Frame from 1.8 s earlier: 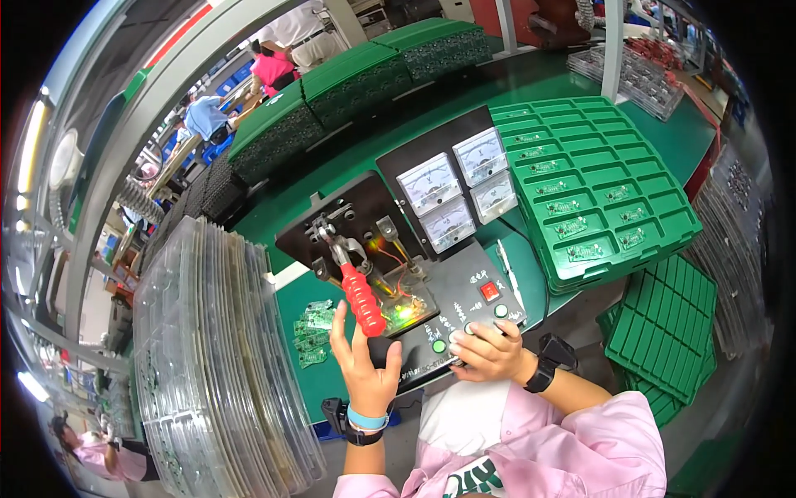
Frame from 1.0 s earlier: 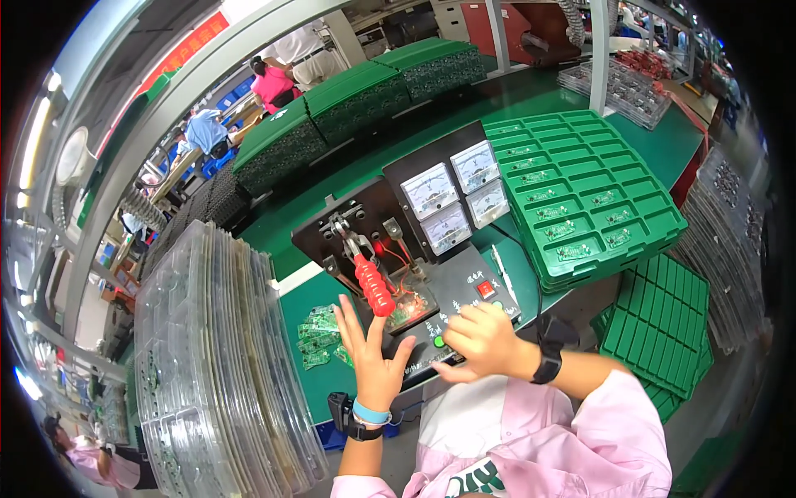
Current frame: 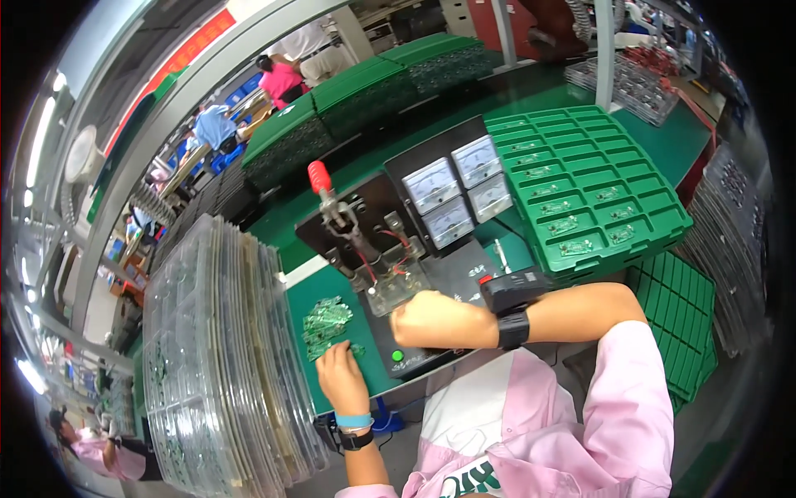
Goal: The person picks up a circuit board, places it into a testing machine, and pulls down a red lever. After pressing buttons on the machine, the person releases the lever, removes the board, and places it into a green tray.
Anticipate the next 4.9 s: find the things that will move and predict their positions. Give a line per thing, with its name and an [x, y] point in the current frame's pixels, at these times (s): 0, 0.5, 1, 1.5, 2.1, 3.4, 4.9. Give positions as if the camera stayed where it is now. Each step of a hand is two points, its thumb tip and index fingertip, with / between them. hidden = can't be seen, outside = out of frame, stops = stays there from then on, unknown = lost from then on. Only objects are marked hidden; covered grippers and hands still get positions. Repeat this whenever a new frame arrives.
red clamp lever: [320, 177] [320, 177] [320, 177] [324, 187] [375, 288] [313, 173] [384, 276]
small green circuit board: [471, 189] [507, 112] [507, 116] [506, 124] [506, 124] hidden hidden
small green circuit board: [354, 350] [373, 332] [398, 309] [412, 307] [582, 182] stops
left hand: [352, 356]/[350, 344] [361, 347]/[362, 337] [393, 325]/[396, 312] [405, 327]/[405, 315] [395, 351]/[383, 330] [363, 344]/[335, 318] [415, 330]/[416, 309]
right hand: [420, 329]/[409, 322] [508, 110]/[507, 108] [445, 61]/[436, 54] [314, 200]/[313, 193] [448, 336]/[426, 322] [331, 246]/[312, 202] [523, 218]/[517, 209]

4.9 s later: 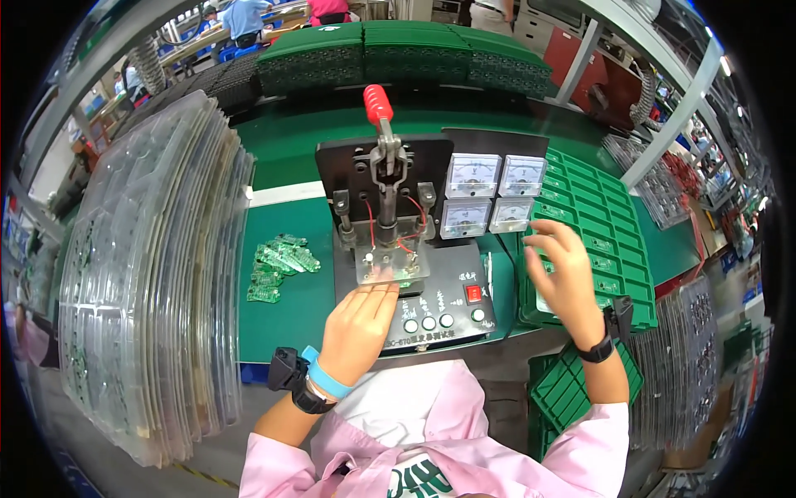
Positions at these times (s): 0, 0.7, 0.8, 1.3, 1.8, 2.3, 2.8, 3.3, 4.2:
red clamp lever: [377, 105] [377, 105] [377, 105] [377, 105] [423, 80] [379, 102] stops
small green circuit board: [398, 285] [394, 283] [394, 283] [394, 283] [394, 283] [394, 282] [529, 246] [602, 224] [579, 224]
small green circuit board: hidden hidden hidden hidden hidden [302, 267] [300, 271] [399, 286] [376, 287]
left hand: [383, 308]/[393, 286] [368, 320]/[364, 291] [376, 311]/[369, 272] [392, 318]/[376, 265] [376, 303]/[365, 262] [297, 277]/[301, 255] [306, 292]/[307, 270] [401, 307]/[404, 284] [393, 312]/[381, 271]
right hand: [536, 248]/[535, 237] [426, 334]/[425, 315] [432, 346]/[430, 332] [418, 350]/[422, 330] [497, 229]/[371, 146] [417, 295]/[406, 282] [497, 272]/[495, 263] [607, 234]/[600, 214] [425, 349]/[436, 324]

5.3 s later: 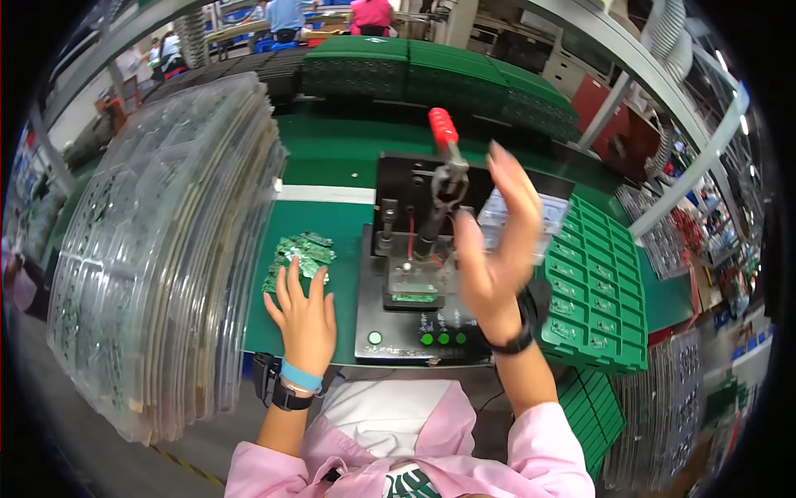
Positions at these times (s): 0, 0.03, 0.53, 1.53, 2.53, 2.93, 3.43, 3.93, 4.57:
red clamp lever: [443, 127] [443, 127] [443, 127] [443, 127] [443, 127] [443, 127] [443, 127] [443, 127] [431, 91]
small green circuit board: [414, 298] [414, 298] [405, 297] [404, 414] [599, 247] stops
small green circuit board: hidden hidden [321, 270] [423, 299] [418, 295] stops
left hand: [332, 296]/[325, 267] [323, 296]/[318, 268] [316, 281]/[322, 273] [405, 324]/[419, 305] [372, 329]/[381, 305] [363, 325]/[364, 293] [372, 317]/[367, 269] [390, 317]/[387, 267] [360, 344]/[332, 300]
right hand: [469, 212]/[485, 172] [460, 253]/[470, 218] [425, 314]/[422, 305] [417, 416]/[408, 405] [601, 247]/[600, 240] [539, 306]/[542, 286] [429, 373]/[429, 350] [425, 367]/[422, 344] [416, 220]/[408, 170]

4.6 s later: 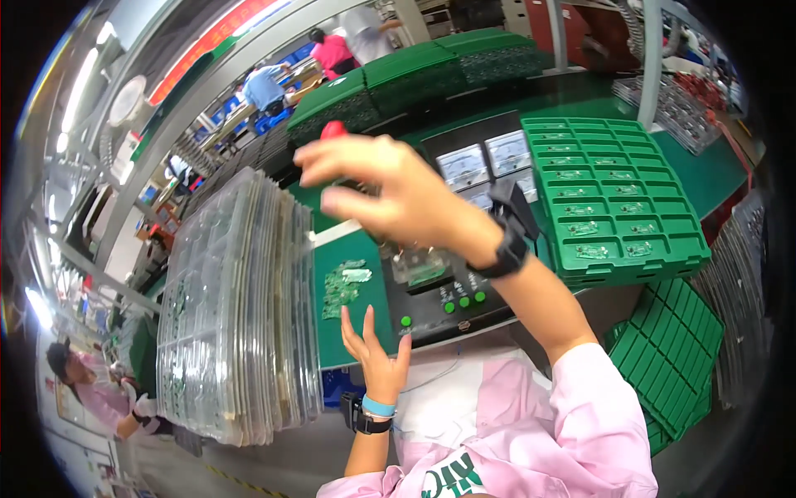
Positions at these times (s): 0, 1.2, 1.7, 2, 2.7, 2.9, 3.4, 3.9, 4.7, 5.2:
red clamp lever: [333, 132] [359, 150] [359, 150] [359, 150] [367, 147] [394, 218] [356, 149] stops
small green circuit board: [425, 275] hidden [596, 142] hidden hidden hidden [591, 148] stops
small green circuit board: hidden [343, 310] [384, 294] [420, 279] [412, 280] [412, 274] [412, 274] [412, 274] [425, 283] [422, 288]
left hand: [407, 335]/[368, 306] [339, 321]/[338, 312] [416, 304]/[424, 285] [446, 309]/[446, 285] [468, 309]/[454, 279] [472, 339]/[466, 313] [423, 303]/[404, 272] [438, 314]/[417, 273] [351, 326]/[345, 311] [355, 328]/[349, 315]
right hand: [338, 224]/[317, 199] [501, 253]/[501, 251] [592, 138]/[599, 142] [549, 100]/[545, 95] [367, 182]/[361, 134] [395, 229]/[371, 180] [472, 339]/[466, 317] [461, 342]/[463, 313] [445, 293]/[434, 283] [437, 294]/[434, 285]

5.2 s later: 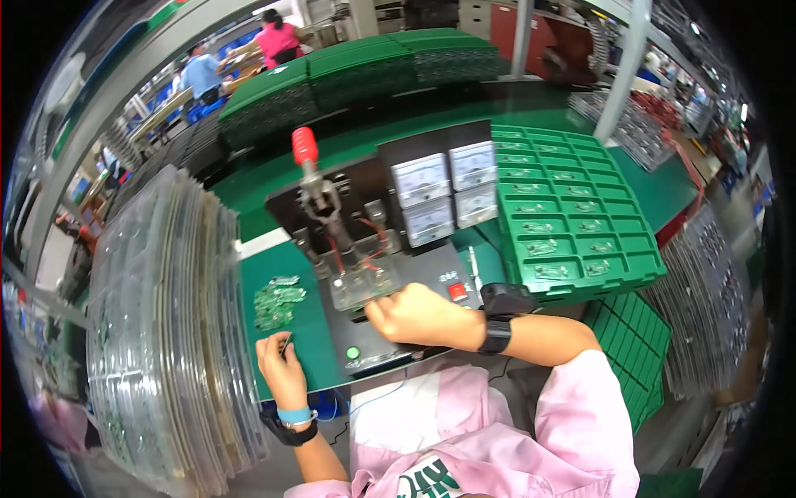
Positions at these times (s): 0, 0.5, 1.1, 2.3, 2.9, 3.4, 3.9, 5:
small green circuit board: [369, 309] [500, 184] [537, 156] [544, 147] [544, 147] [544, 147] [544, 147] hidden
small green circuit board: [284, 345] [363, 309] [375, 305] [375, 305] [375, 305] [377, 306] [382, 342] [529, 139]
small green circuit board: hidden hidden hidden hidden [279, 318] [284, 321] [367, 311] [372, 304]
left hand: [293, 348]/[285, 334] [358, 326]/[366, 307] [381, 283]/[347, 223] [373, 343]/[345, 302] [288, 337]/[270, 311] [280, 337]/[279, 324] [361, 333]/[367, 310] [398, 341]/[392, 306]
right hand: [385, 315]/[383, 305] [515, 195]/[511, 176] [537, 171]/[538, 162] [410, 361]/[411, 338] [356, 289]/[352, 244] [388, 323]/[385, 316] [413, 340]/[407, 329] [535, 143]/[541, 138]

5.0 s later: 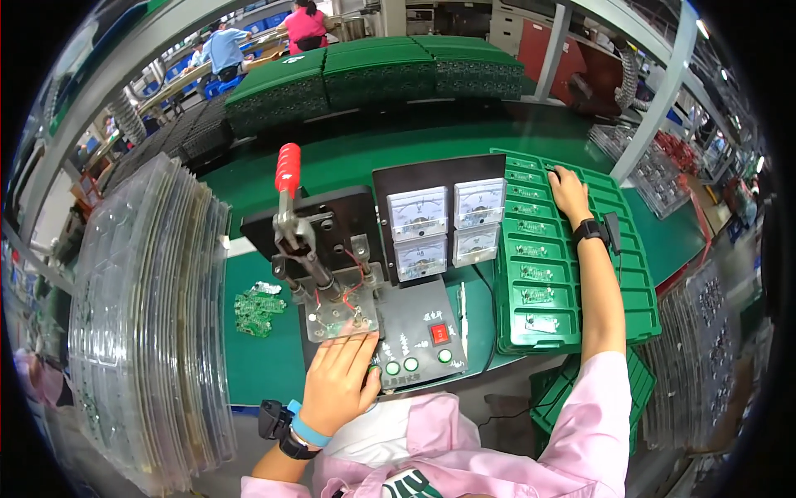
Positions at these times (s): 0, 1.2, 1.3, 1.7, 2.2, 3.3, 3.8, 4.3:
left hand: [377, 371]/[377, 335] [483, 464]/[492, 436] [480, 468]/[493, 434] [450, 474]/[468, 439] [448, 473]/[459, 436] [455, 464]/[455, 442] [470, 467]/[456, 444] [459, 459]/[450, 442]
right hand: [557, 176]/[563, 171] [377, 418]/[369, 382] [370, 416]/[359, 378] [363, 418]/[334, 408] [358, 412]/[342, 410] [468, 362]/[461, 375] [496, 373]/[487, 383] [482, 373]/[472, 380]

